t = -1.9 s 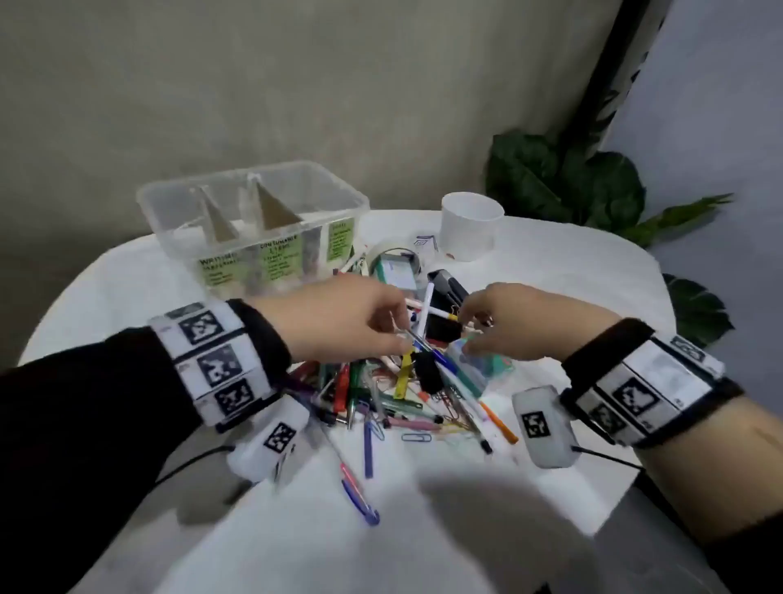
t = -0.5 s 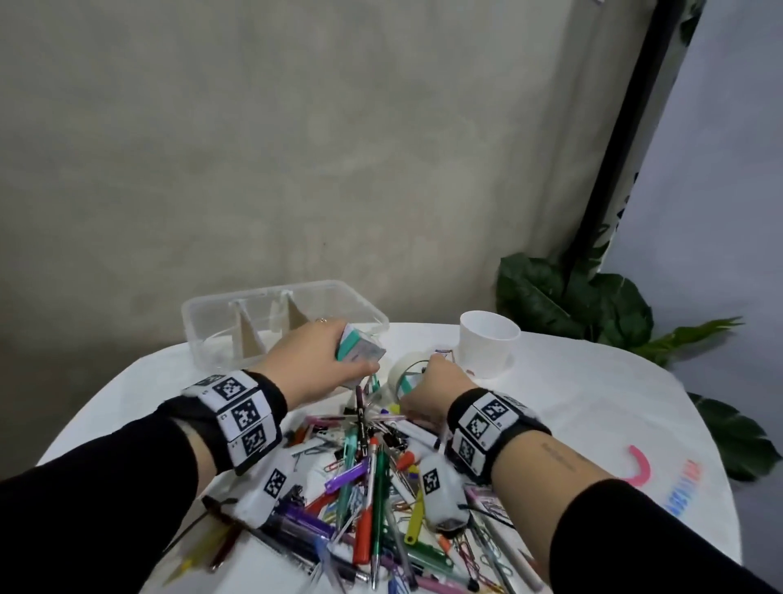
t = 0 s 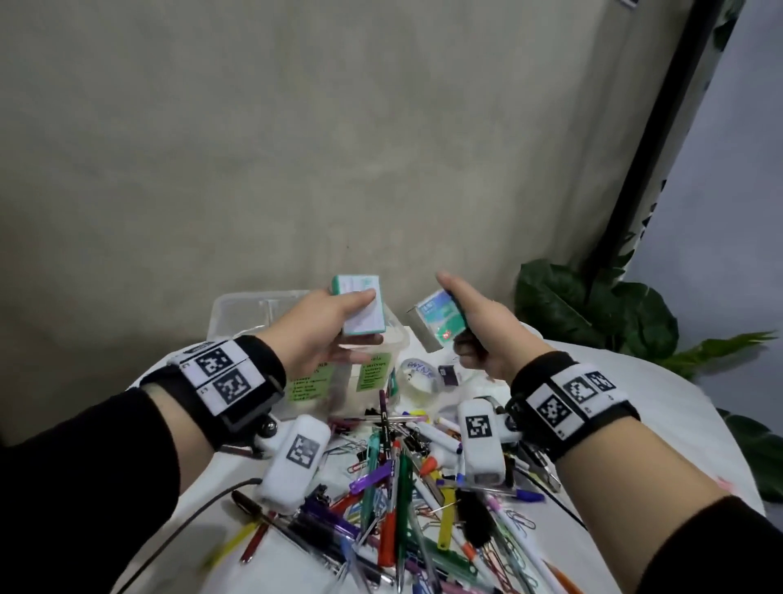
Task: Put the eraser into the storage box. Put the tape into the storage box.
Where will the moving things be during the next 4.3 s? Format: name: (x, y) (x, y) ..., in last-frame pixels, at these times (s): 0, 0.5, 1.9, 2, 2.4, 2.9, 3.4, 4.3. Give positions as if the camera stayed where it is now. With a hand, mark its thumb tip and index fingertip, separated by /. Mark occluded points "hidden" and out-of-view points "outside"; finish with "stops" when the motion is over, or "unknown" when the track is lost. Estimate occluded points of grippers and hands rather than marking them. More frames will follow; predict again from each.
teal and white boxed eraser: (358, 304) (367, 329) hidden hidden hidden hidden hidden hidden
teal boxed eraser with colorful label: (440, 317) (373, 302) hidden hidden hidden hidden hidden hidden
roll of tape: (418, 380) (418, 380) (418, 380) (418, 380) (416, 370) (371, 333) hidden hidden
left hand: (376, 293)/(376, 298) (368, 263)/(399, 323) (343, 361)/(323, 330) stops
right hand: (437, 279)/(453, 319) (348, 257)/(384, 272) (419, 292)/(414, 295) (428, 338)/(427, 345) (423, 373)/(429, 373) (361, 319)/(367, 311) (359, 343)/(366, 342) (442, 368)/(455, 370)

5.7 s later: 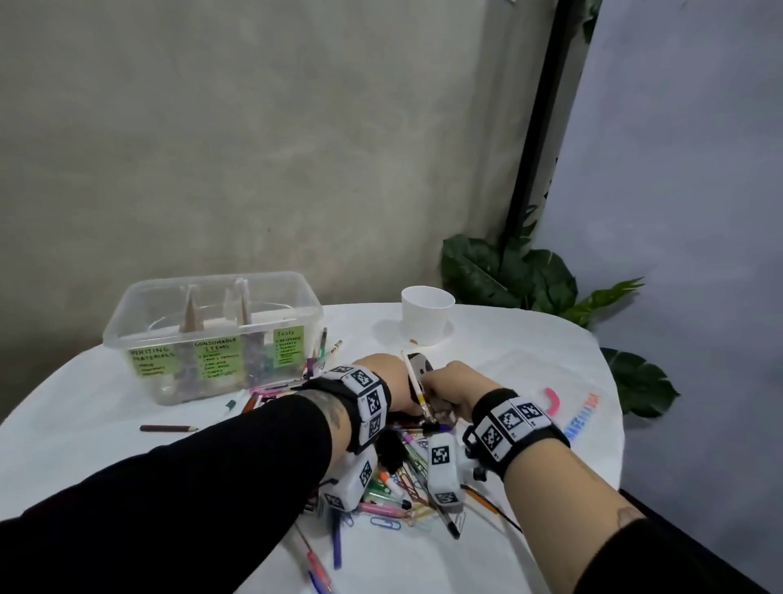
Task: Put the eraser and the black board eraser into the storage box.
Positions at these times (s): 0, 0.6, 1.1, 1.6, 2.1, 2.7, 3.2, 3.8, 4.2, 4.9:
black and red blackboard eraser: (399, 400) (399, 400) (399, 348) (326, 291) (297, 251) (272, 282) (268, 300) (274, 292) (282, 284) (288, 273)
black and silver stapler: (421, 369) (425, 371) (435, 335) (353, 245) (329, 219) (274, 248) (254, 274) (267, 244) (267, 235) (284, 224)
left hand: (423, 406)/(408, 393) (422, 421)/(394, 406) (400, 385)/(369, 365) (291, 225)/(275, 236) (269, 302)/(276, 288) (268, 314)/(261, 303) (265, 312)/(261, 308) (271, 309)/(259, 312) (281, 319)/(285, 305) (278, 303)/(281, 312)
right hand: (428, 395)/(431, 398) (433, 400)/(424, 399) (397, 340)/(403, 347) (332, 265)/(346, 271) (312, 234)/(323, 239) (277, 270)/(284, 254) (271, 290)/(265, 281) (267, 261)/(274, 258) (271, 249)/(277, 249) (284, 238)/(291, 240)

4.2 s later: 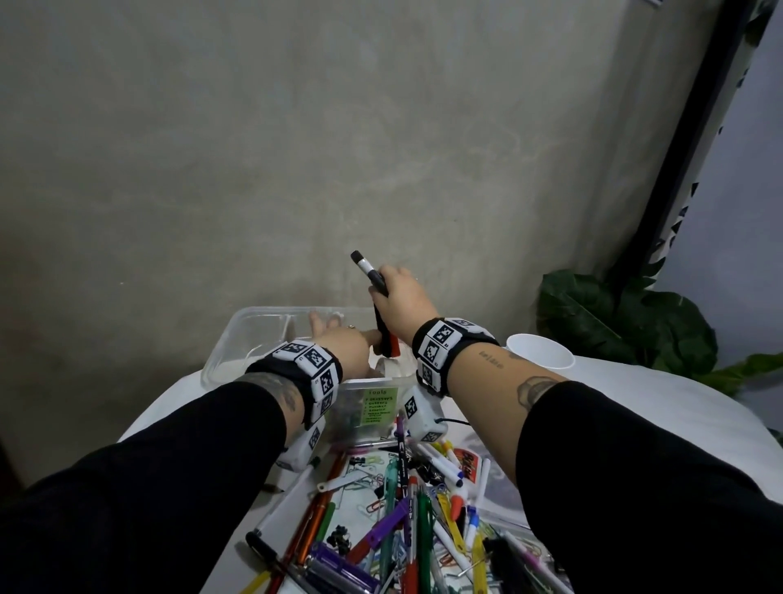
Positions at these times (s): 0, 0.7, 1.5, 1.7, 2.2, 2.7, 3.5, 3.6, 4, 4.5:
roll of tape: (387, 366) (379, 360) (371, 354) (382, 363) (391, 361) (384, 330) (377, 346) (377, 345) (376, 348) hidden
black and red blackboard eraser: (387, 333) (396, 323) (389, 358) (388, 359) (384, 363) (379, 367) (379, 367) (379, 367) (379, 367) hidden
black and silver stapler: (371, 273) (391, 262) (377, 311) (379, 322) (390, 306) (399, 304) (396, 307) (396, 308) (397, 304) (390, 306)
left hand: (377, 368)/(380, 349) (376, 350)/(378, 360) (372, 319)/(364, 336) (376, 327)/(366, 350) (405, 372)/(373, 370) (399, 335)/(371, 337) (367, 321)/(364, 310) (361, 319)/(358, 310) (372, 324)/(362, 323) (355, 340)/(362, 331)
right hand: (372, 288)/(377, 287) (388, 277)/(394, 279) (383, 325)/(389, 329) (385, 339)/(391, 335) (387, 332)/(393, 327) (399, 324)/(401, 326) (401, 324)/(398, 326) (401, 325)/(399, 327) (382, 306)/(398, 313) (388, 304)/(400, 292)

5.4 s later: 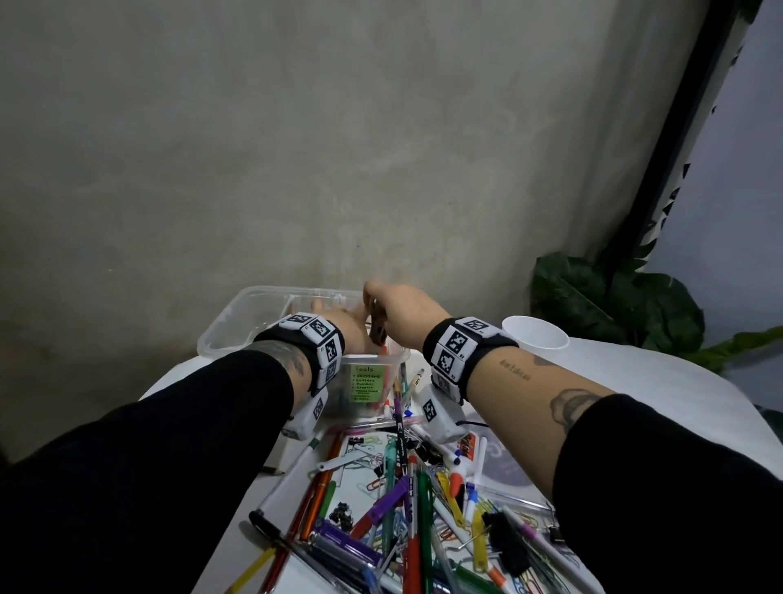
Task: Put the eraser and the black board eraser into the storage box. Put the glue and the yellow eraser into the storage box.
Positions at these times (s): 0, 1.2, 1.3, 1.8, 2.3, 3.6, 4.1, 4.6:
black and silver stapler: (377, 321) hidden hidden hidden (383, 339) stops
left hand: (378, 351)/(370, 326) (380, 350)/(374, 331) (371, 348)/(369, 336) (414, 392)/(422, 381) (347, 568)/(355, 519) outside/(437, 471) (401, 574)/(414, 469) (399, 565)/(418, 465)
right hand: (391, 313)/(373, 306) (384, 338)/(378, 326) (376, 330)/(381, 325) (416, 389)/(411, 380) outside (469, 416)/(452, 413) (440, 432)/(444, 421) (482, 464)/(464, 449)

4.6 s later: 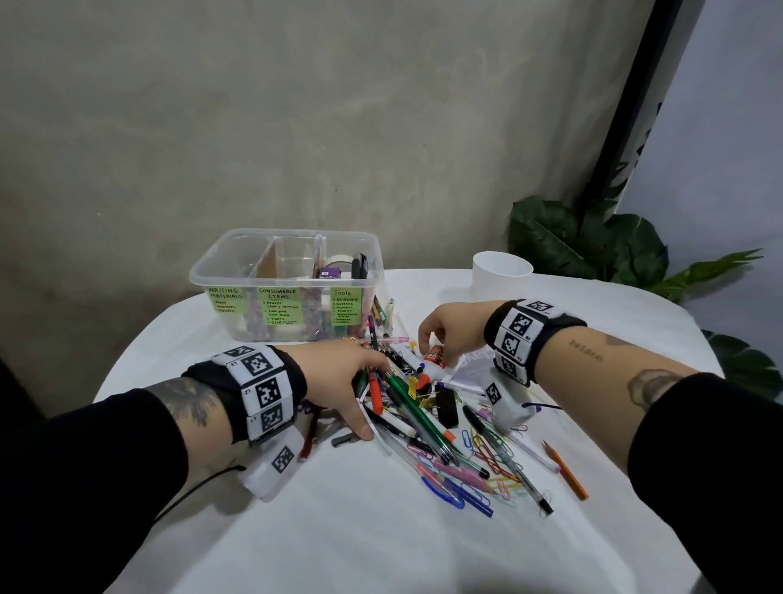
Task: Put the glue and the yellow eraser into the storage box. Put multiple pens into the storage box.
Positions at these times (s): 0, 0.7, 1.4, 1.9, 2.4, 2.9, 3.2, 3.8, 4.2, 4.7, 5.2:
white glue bottle with orange cap: (434, 360) (382, 267) (318, 217) (324, 235) (330, 251) (336, 267) stops
small yellow eraser: hidden hidden (358, 253) (357, 252) (357, 251) (356, 250) (337, 267) hidden hidden hidden hidden
bunch of colored pens: (391, 393) (391, 393) (391, 393) (391, 393) (391, 393) (391, 393) (391, 393) (391, 393) (391, 393) (391, 393) (384, 357)
left hand: (373, 437)/(391, 370) (400, 276)/(388, 284) (327, 223)/(325, 216) (334, 230)/(331, 234) (335, 259)/(330, 257) (338, 266)/(320, 266) (322, 268)/(329, 270) (320, 257)/(334, 253) (384, 345)/(352, 349) (367, 354)/(362, 368) (386, 373)/(354, 367)
right hand: (447, 369)/(432, 358) (381, 290)/(395, 288) (364, 262)/(342, 266) (363, 259)/(340, 259) (364, 264)/(342, 265) (351, 253)/(352, 240) (337, 272)/(334, 266) (367, 259)/(353, 271) (405, 364)/(419, 360) (401, 360)/(419, 365) (409, 355)/(429, 352)

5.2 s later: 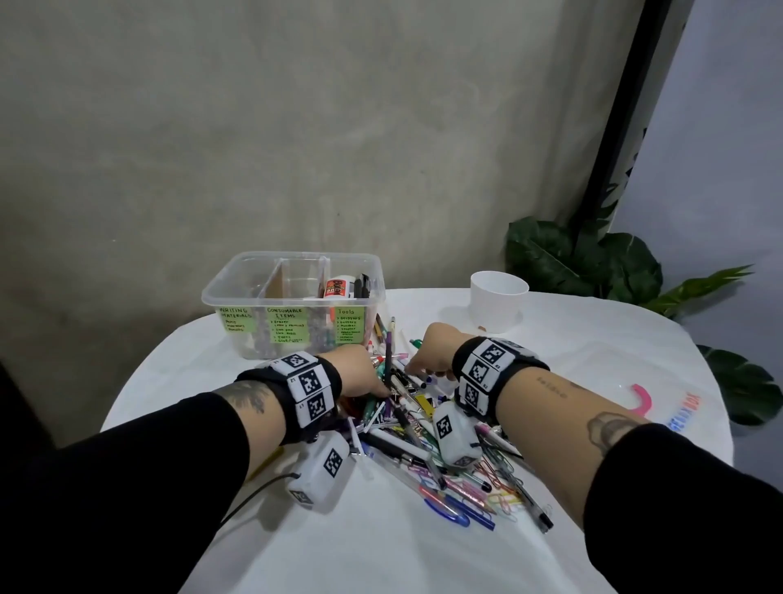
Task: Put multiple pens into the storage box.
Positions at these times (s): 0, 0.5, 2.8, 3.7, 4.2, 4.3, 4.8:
bunch of colored pens: (385, 374) (362, 372) (342, 374) (220, 226) (237, 214) (226, 202) (256, 266)
left hand: (388, 390)/(357, 385) (381, 348)/(388, 355) (359, 350)/(367, 344) (235, 207)/(210, 205) (250, 200)/(239, 197) (239, 192)/(227, 185) (268, 264)/(249, 277)
right hand: (410, 373)/(429, 369) (434, 361)/(444, 371) (406, 288)/(407, 284) (325, 286)/(320, 291) (323, 293)/(324, 312) stops

